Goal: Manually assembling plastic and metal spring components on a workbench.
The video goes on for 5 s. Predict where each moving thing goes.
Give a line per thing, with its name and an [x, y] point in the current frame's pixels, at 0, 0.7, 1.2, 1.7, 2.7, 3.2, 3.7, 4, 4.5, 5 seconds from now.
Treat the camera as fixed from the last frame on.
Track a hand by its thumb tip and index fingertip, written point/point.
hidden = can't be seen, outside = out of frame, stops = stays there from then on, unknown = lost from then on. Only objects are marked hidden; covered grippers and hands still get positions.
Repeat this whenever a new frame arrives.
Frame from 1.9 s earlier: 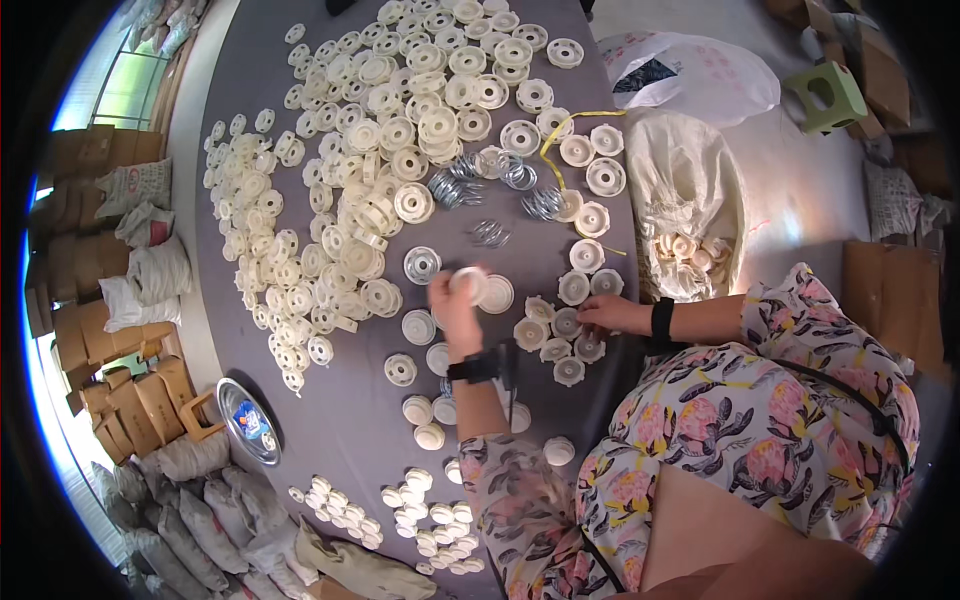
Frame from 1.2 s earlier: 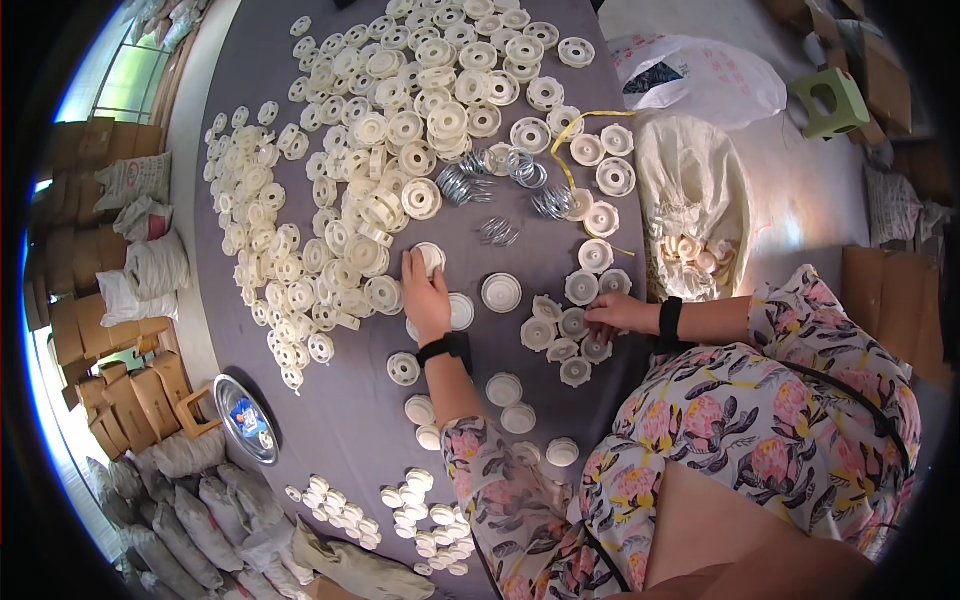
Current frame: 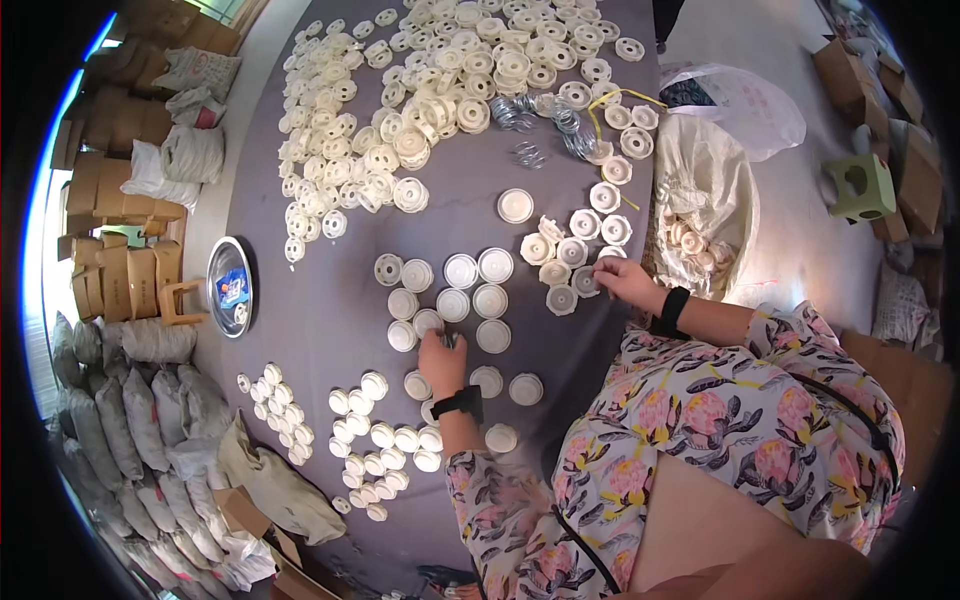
group of white capped assemblies: [449, 301] [452, 313] [448, 320] [433, 373] [431, 423] [432, 399] stops
bunch of metal springs: [603, 274] [501, 208] [511, 206] stops
cluster of white scalloped caps: [571, 255] [571, 255] [571, 255] [571, 255] [571, 255] [571, 255] [571, 255] [585, 228] [531, 240] [503, 239]
yellow plastic strap: [590, 108] [590, 108] [590, 108] [590, 108] [590, 108] [590, 108] [590, 108] [590, 108] [571, 130] [519, 130]
left hand: [459, 339]/[439, 332] [467, 285]/[422, 265] [540, 383]/[486, 364] [490, 432]/[442, 437] [403, 423]/[369, 406] [547, 359]/[528, 325] [581, 334]/[549, 288] [624, 276]/[579, 234] [571, 257]/[522, 235] [559, 263]/[531, 235]
right hand: [596, 274]/[593, 279] [502, 225]/[497, 199] [525, 311]/[455, 310] [485, 407]/[426, 416] [416, 416]/[378, 394] [569, 301]/[539, 259] [639, 238]/[640, 185] [632, 160]/[637, 117] [569, 202]/[564, 168] [650, 193]/[644, 186]

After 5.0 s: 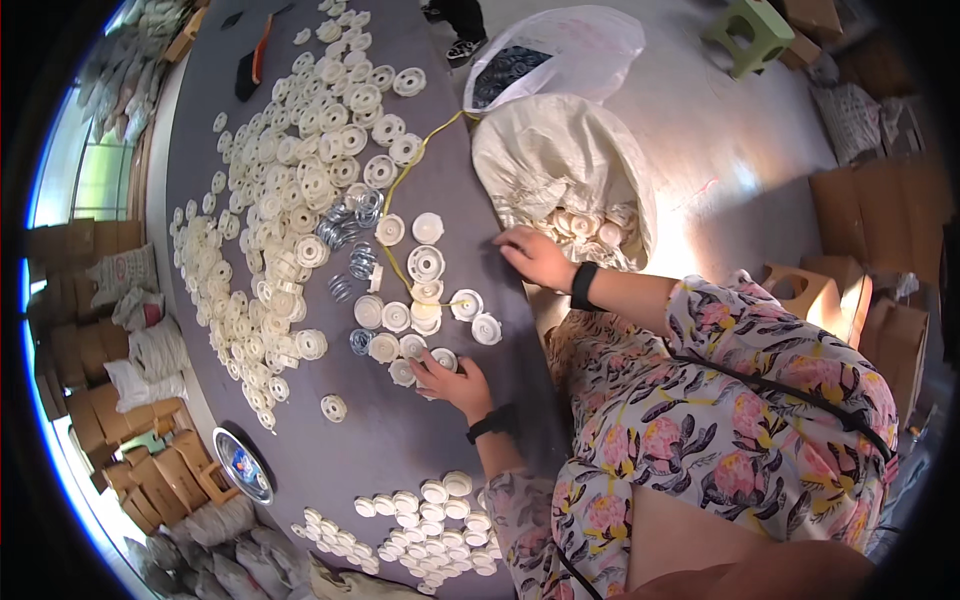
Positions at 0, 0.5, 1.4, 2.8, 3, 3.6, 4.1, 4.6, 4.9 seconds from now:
cluster of white scalloped caps: [415, 342] [407, 363] stops
left hand: [461, 358]/[422, 349] [575, 278]/[550, 256] [568, 235]/[541, 230] unknown
right hand: [509, 250]/[502, 242] [571, 230]/[570, 208] [596, 207]/[591, 196] [603, 189]/[604, 185] [602, 170]/[594, 180] [560, 191]/[555, 208] [567, 219]/[559, 223] [548, 270]/[548, 272] [558, 260]/[553, 267]

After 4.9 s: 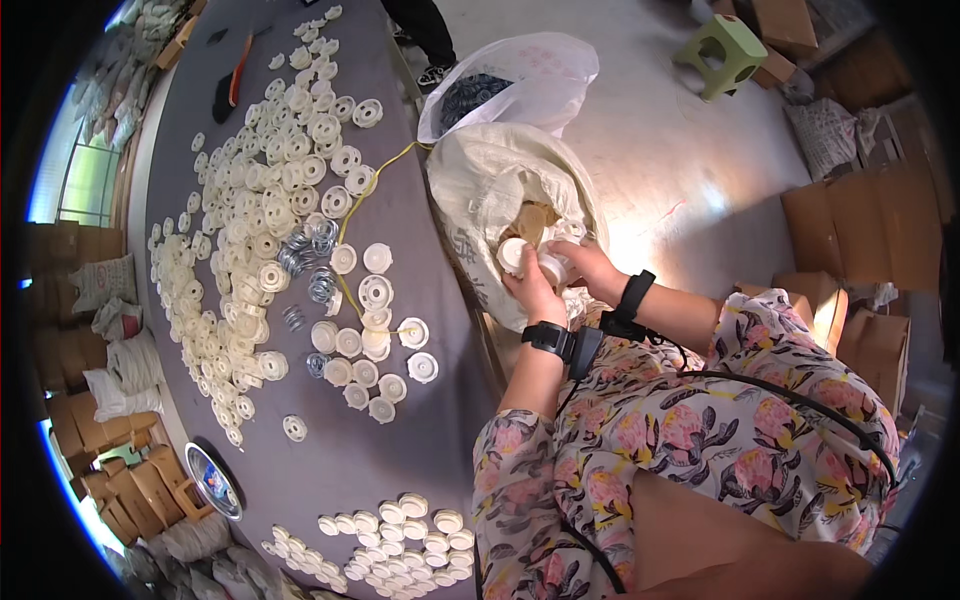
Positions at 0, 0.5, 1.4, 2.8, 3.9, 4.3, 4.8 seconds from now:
handful of white plastic caps: [533, 258] [441, 307] [410, 384] [413, 377] [399, 368] [396, 367] [414, 383]
thin white plastic ring: hidden hidden hidden hidden [384, 282] [423, 196] [403, 204]
left hand: [525, 247]/[512, 255] [423, 318]/[411, 319] [385, 410]/[383, 409] [469, 373]/[434, 356] [446, 337]/[408, 317] [455, 339]/[422, 322] [341, 359]/[313, 355]
right hand: [553, 242]/[546, 251] [449, 306]/[443, 304] [376, 362]/[389, 366] [388, 340]/[390, 323] [396, 272]/[405, 276] [448, 181]/[451, 192] [455, 203]/[457, 226]

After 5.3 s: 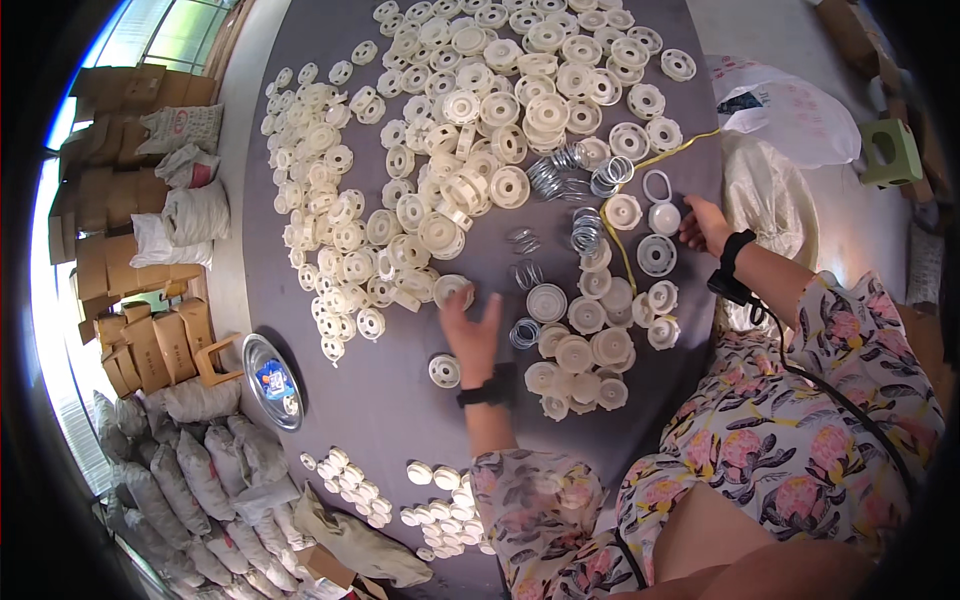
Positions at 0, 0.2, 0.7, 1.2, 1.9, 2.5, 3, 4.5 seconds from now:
white perforated disc: hidden hidden [442, 327] [450, 400] [461, 422] stops
stack of white perforated discs: hidden [405, 255] [463, 325] [461, 336] [461, 336] [471, 347] [482, 342] hidden
left hand: [496, 299]/[468, 286] [427, 256]/[382, 245] [479, 341]/[446, 315] [508, 404]/[502, 400] [474, 380]/[465, 377] [475, 362]/[442, 346] [445, 384]/[426, 378] [495, 324]/[475, 296]

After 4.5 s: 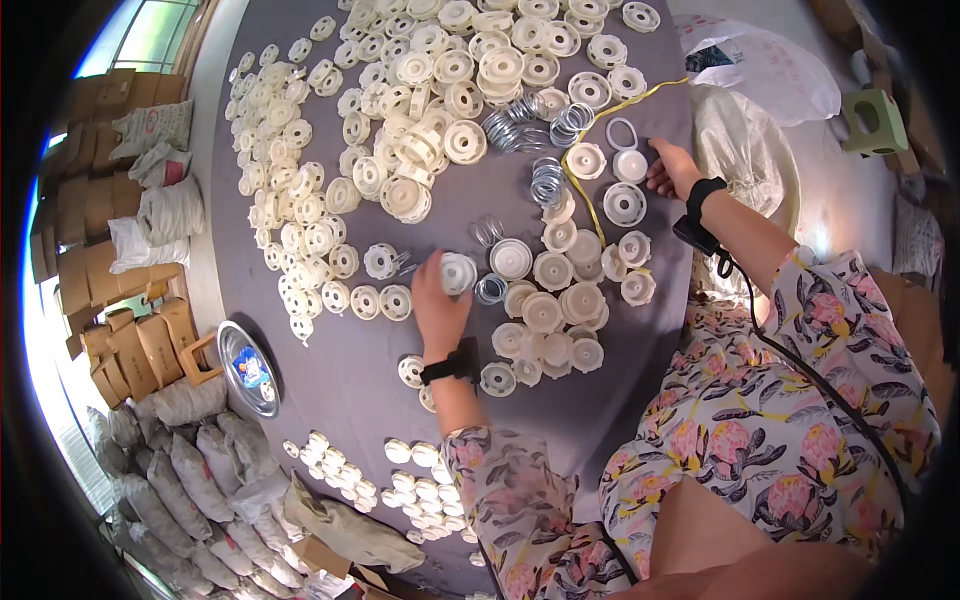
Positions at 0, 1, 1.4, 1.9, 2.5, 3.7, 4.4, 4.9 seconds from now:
bunch of metal springs: [490, 288] [490, 288] [490, 288] [490, 288] [490, 288] [602, 352] hidden hidden
metal coil spring: [487, 231] [487, 231] [487, 231] [487, 231] [422, 300] hidden hidden hidden
left hand: [460, 287]/[437, 258] [490, 355]/[480, 339] [495, 288]/[486, 275] [477, 248]/[464, 244] [433, 304]/[416, 299] [613, 376]/[592, 358] [594, 395]/[587, 400] [594, 385]/[599, 392]
right hand: [652, 138]/[651, 170] [647, 138]/[646, 171] [652, 137]/[648, 170] [652, 137]/[649, 171] [649, 137]/[647, 172] [590, 343]/[591, 356] [577, 395]/[580, 391] [580, 379]/[582, 370]

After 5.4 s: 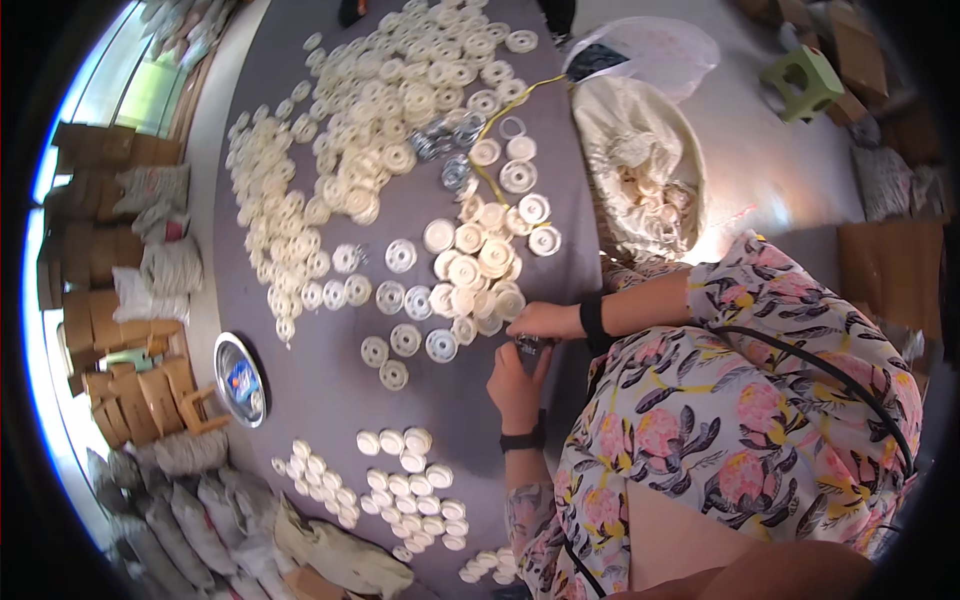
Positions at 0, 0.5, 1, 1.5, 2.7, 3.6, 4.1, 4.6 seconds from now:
bunch of metal springs: [528, 345] [486, 358] [442, 384] [449, 392] [435, 398] [437, 362] [486, 378] [468, 326]
left hand: [541, 349]/[518, 350] [506, 364]/[479, 360] [453, 379]/[459, 375] [472, 380]/[470, 395] [435, 387]/[454, 394] [445, 373]/[426, 379] [478, 370]/[496, 371] [459, 351]/[440, 361]
right hand: [506, 331]/[516, 342] [467, 343]/[477, 349] [426, 371]/[434, 363] [428, 374]/[444, 367] [412, 364]/[427, 353] [425, 353]/[443, 352] [436, 341]/[454, 342] [451, 312]/[467, 320]

